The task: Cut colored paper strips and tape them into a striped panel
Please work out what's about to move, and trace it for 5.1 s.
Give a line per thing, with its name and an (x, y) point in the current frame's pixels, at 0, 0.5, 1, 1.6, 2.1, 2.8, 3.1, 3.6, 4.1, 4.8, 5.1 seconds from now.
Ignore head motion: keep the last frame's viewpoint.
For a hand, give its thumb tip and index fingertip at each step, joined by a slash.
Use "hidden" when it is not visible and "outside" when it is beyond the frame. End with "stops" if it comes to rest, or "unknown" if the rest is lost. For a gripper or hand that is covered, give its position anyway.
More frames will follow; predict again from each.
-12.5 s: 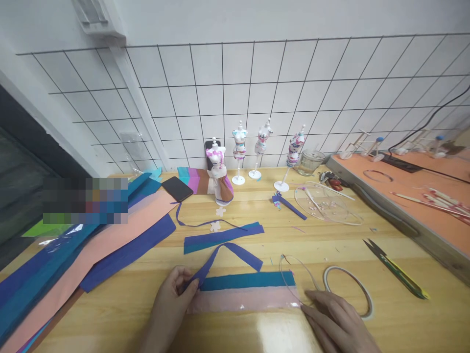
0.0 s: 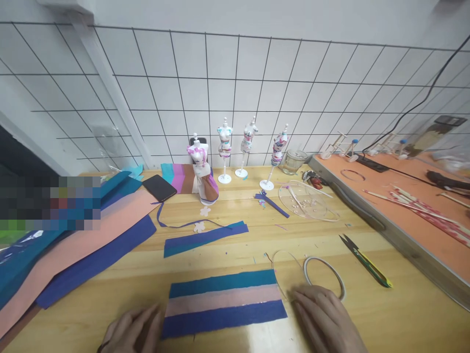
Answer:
striped paper panel: (225, 301) (225, 301) (227, 302) (226, 304) (225, 311) (224, 307) (225, 305) (224, 303) (224, 302) (221, 302) (219, 299)
right hand: (304, 315)/(292, 298) (298, 314)/(287, 299) (297, 313)/(287, 299) (296, 313)/(287, 300) (296, 312)/(287, 299) (294, 311)/(286, 300) (293, 312)/(285, 300) (294, 311)/(286, 300) (295, 311)/(286, 300) (293, 310)/(284, 300) (291, 309)/(284, 299)

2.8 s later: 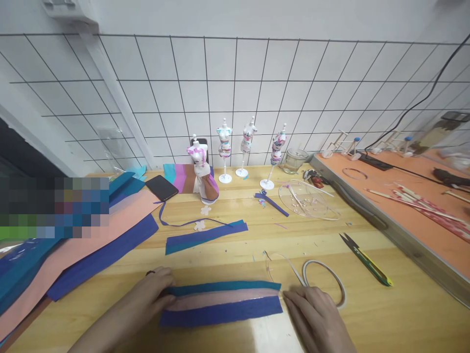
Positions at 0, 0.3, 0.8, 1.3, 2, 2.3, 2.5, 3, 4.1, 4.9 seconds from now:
striped paper panel: (222, 302) (223, 300) (222, 298) (222, 297) (219, 298) (217, 294) (218, 288) (220, 287) (217, 284) (218, 283)
yellow and black thread snips: (366, 260) (366, 260) (366, 260) (366, 260) (366, 260) (366, 260) (366, 260) (366, 260) (354, 248) (334, 286)
left hand: (172, 293)/(168, 300) (171, 295)/(168, 303) (170, 295)/(167, 303) (168, 300)/(166, 302) (176, 289)/(179, 277) (177, 283)/(178, 275) (176, 278)/(178, 271) (176, 277)/(177, 267) (177, 280)/(177, 267) (204, 268)/(201, 257)
right hand: (291, 307)/(283, 297) (290, 308)/(283, 297) (291, 307)/(284, 296) (292, 307)/(284, 297) (290, 306)/(282, 296) (289, 305)/(281, 296) (287, 299)/(281, 293) (287, 298)/(281, 288) (352, 266)/(351, 255) (341, 296)/(333, 284)

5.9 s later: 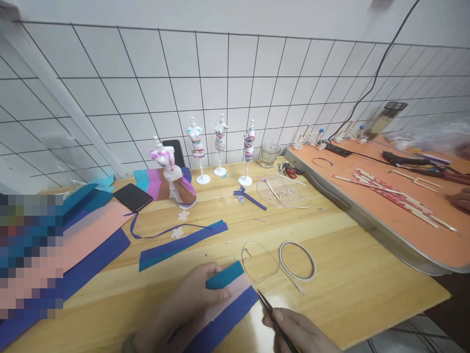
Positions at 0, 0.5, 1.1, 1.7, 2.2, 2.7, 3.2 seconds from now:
striped paper panel: (217, 312) (220, 312) (219, 314) (209, 315) (177, 289) (195, 290) (236, 328)
yellow and black thread snips: (278, 325) (277, 320) (272, 316) (271, 322) (271, 318) (326, 252) (332, 270)
left hand: (228, 297)/(230, 288) (232, 304)/(238, 277) (231, 308)/(236, 282) (217, 305)/(224, 283) (200, 243)/(204, 229) (215, 256)/(215, 257) (236, 341)/(229, 332)
right hand: (273, 304)/(263, 329) (268, 292)/(257, 319) (266, 294)/(257, 316) (265, 299)/(256, 321) (269, 306)/(274, 337) (323, 260)/(328, 255) (261, 300)/(261, 310)

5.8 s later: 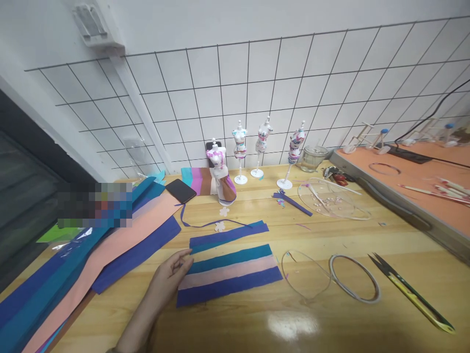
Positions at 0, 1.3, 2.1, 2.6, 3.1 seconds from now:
thin white tape roll: (355, 278) (355, 278) (356, 258) (364, 252) (364, 252)
left hand: (194, 258)/(193, 251) (195, 261)/(193, 253) (196, 259)/(193, 254) (206, 271)/(206, 257) (223, 244)/(227, 226)

